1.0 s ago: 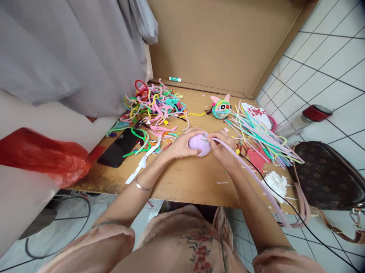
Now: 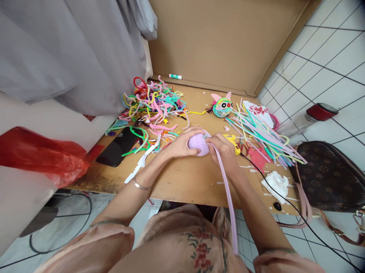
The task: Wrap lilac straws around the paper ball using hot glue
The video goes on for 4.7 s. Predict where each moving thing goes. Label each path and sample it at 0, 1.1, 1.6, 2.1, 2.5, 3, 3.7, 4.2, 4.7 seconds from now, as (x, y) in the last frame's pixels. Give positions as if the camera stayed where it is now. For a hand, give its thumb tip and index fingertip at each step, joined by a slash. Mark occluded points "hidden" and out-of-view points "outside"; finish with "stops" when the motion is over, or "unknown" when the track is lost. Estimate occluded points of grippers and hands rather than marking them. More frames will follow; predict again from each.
lilac wrapped ball: (199, 144) (199, 143) (199, 143) (198, 142) (198, 141) (197, 142) (197, 141) (196, 139) (193, 137)
long lilac pipe cleaner: (228, 193) (226, 199) (226, 197) (225, 195) (223, 195) (232, 186) (233, 191) (199, 175) (155, 167)
yellow hot glue gun: (233, 142) (233, 142) (233, 142) (233, 142) (233, 142) (233, 142) (233, 142) (233, 142) (224, 138)
left hand: (198, 151)/(205, 134) (202, 142)/(204, 135) (200, 140)/(201, 130) (201, 142)/(201, 133) (201, 150)/(202, 135) (203, 152)/(203, 135) (201, 151)/(202, 134) (200, 149)/(197, 131) (194, 146)/(190, 127)
right hand: (209, 142)/(203, 145) (206, 145)/(202, 147) (207, 145)/(201, 147) (206, 142)/(200, 143) (204, 142)/(200, 143) (204, 142)/(202, 142) (205, 142)/(203, 141) (205, 141)/(200, 139) (221, 142)/(232, 141)

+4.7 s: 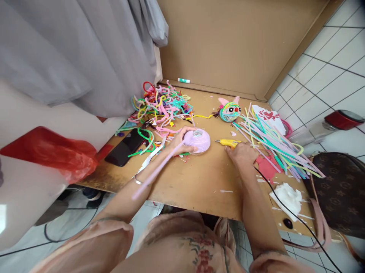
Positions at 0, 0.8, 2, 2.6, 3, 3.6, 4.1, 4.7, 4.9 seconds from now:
lilac wrapped ball: (197, 141) (198, 148) stops
long lilac pipe cleaner: (158, 170) (139, 168) (143, 171) (145, 180) (144, 175) (144, 180) (145, 181) (147, 186) (148, 184)
yellow hot glue gun: (230, 143) (227, 134) (221, 135) (222, 135) (222, 134) (221, 134) (221, 134) (221, 134) (230, 132)
left hand: (198, 151)/(195, 132) (195, 158)/(198, 138) stops
right hand: (226, 148)/(238, 147) (226, 141)/(232, 138) (223, 142)/(227, 138) (222, 142)/(226, 140) (224, 142)/(228, 140) (223, 142)/(227, 141) (223, 142)/(227, 142) (221, 143)/(227, 142) (226, 139)/(235, 144)

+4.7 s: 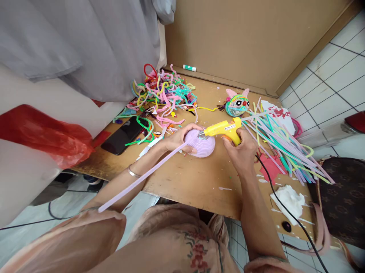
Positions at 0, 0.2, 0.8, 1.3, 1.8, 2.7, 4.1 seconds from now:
lilac wrapped ball: (200, 143) (200, 143) (202, 143) (202, 142) (201, 143) (203, 140) (208, 140)
long lilac pipe cleaner: (143, 177) (144, 176) (181, 188) (274, 164) (265, 132) (265, 117) (278, 127)
yellow hot glue gun: (226, 128) (235, 126) (227, 141) hidden hidden hidden hidden
left hand: (194, 155)/(201, 132) (194, 154)/(200, 132) (201, 154)/(205, 132) (201, 153)/(205, 132) (200, 156)/(204, 135) (201, 153)/(207, 132) (208, 151)/(213, 134)
right hand: (224, 138)/(231, 138) (231, 135)/(239, 141) (216, 142)/(230, 129) (215, 133)/(211, 136) (207, 134)/(211, 136) (210, 134)/(211, 136) (214, 138)/(215, 141)

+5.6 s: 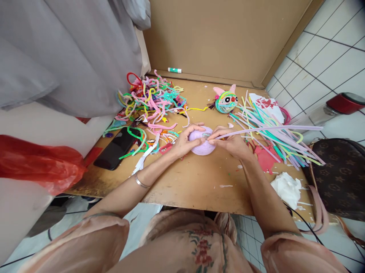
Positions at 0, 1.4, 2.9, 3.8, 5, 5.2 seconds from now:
long lilac pipe cleaner: (265, 128) (262, 131) (264, 133) (265, 135) (263, 141) (261, 144)
left hand: (205, 141)/(204, 133) (202, 138)/(204, 134) (204, 140)/(203, 134) (202, 141)/(200, 132) (206, 149)/(202, 135) (206, 148)/(202, 134)
right hand: (207, 142)/(208, 142) (205, 142)/(214, 142) (206, 142)/(205, 135) (207, 140)/(208, 133) stops

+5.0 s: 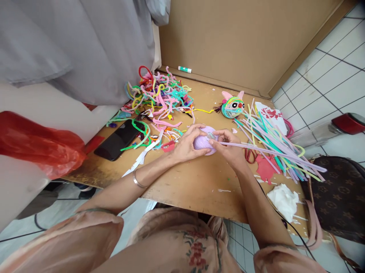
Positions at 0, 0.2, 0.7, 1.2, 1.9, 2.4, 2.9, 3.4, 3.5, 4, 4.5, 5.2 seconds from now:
long lilac pipe cleaner: (268, 151) (266, 154) (249, 128) (244, 114) (246, 109) (243, 110) (245, 111) (245, 111) (246, 111) (249, 129) (250, 114) (252, 106)
yellow hot glue gun: hidden hidden (231, 151) hidden hidden hidden hidden hidden hidden hidden (227, 141) (240, 125)
left hand: (209, 151)/(207, 137) (209, 150)/(207, 137) (208, 152)/(207, 137) (208, 151)/(205, 137) (204, 138)/(204, 136) (203, 137)/(202, 136) (198, 132)/(202, 136) (202, 137)/(203, 136) (205, 141)/(203, 136) (207, 152)/(203, 133) (205, 145)/(199, 128) (204, 145)/(198, 127)
right hand: (208, 141)/(213, 137) (210, 140)/(214, 136) (223, 134)/(226, 138) (215, 133)/(218, 138) (213, 133)/(217, 140) (212, 133)/(216, 140) (213, 133)/(217, 140) (213, 133)/(217, 141) (213, 133)/(217, 141) (217, 135)/(219, 136) (221, 144)/(231, 145) (238, 131)/(249, 128)

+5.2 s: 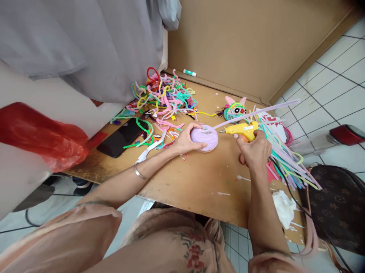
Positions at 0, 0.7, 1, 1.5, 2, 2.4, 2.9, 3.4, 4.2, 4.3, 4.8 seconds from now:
long lilac pipe cleaner: (255, 112) (259, 116) (259, 115) (259, 114) (259, 114) (259, 112) (260, 112) (260, 112) (258, 141) (258, 133) (249, 145)
yellow hot glue gun: (242, 130) (233, 130) (233, 130) (233, 130) (233, 129) (233, 129) (233, 129) (233, 130) (231, 142) (232, 141) (234, 149)
left hand: (206, 147)/(200, 129) (206, 148)/(203, 130) (206, 149)/(203, 131) (206, 149)/(202, 130) (206, 149)/(203, 131) (206, 150)/(203, 131) (206, 150)/(203, 131) (207, 149)/(203, 131) (203, 152)/(202, 132) (202, 153)/(202, 134) (202, 155)/(204, 137)
right hand: (240, 136)/(250, 133) (231, 137)/(235, 136) (230, 137)/(234, 136) (231, 137)/(234, 136) (232, 137)/(234, 137) (232, 138)/(235, 137) (234, 138)/(235, 138) (233, 139)/(235, 139) (231, 144)/(238, 145) (228, 145)/(238, 147) (214, 151)/(219, 135)

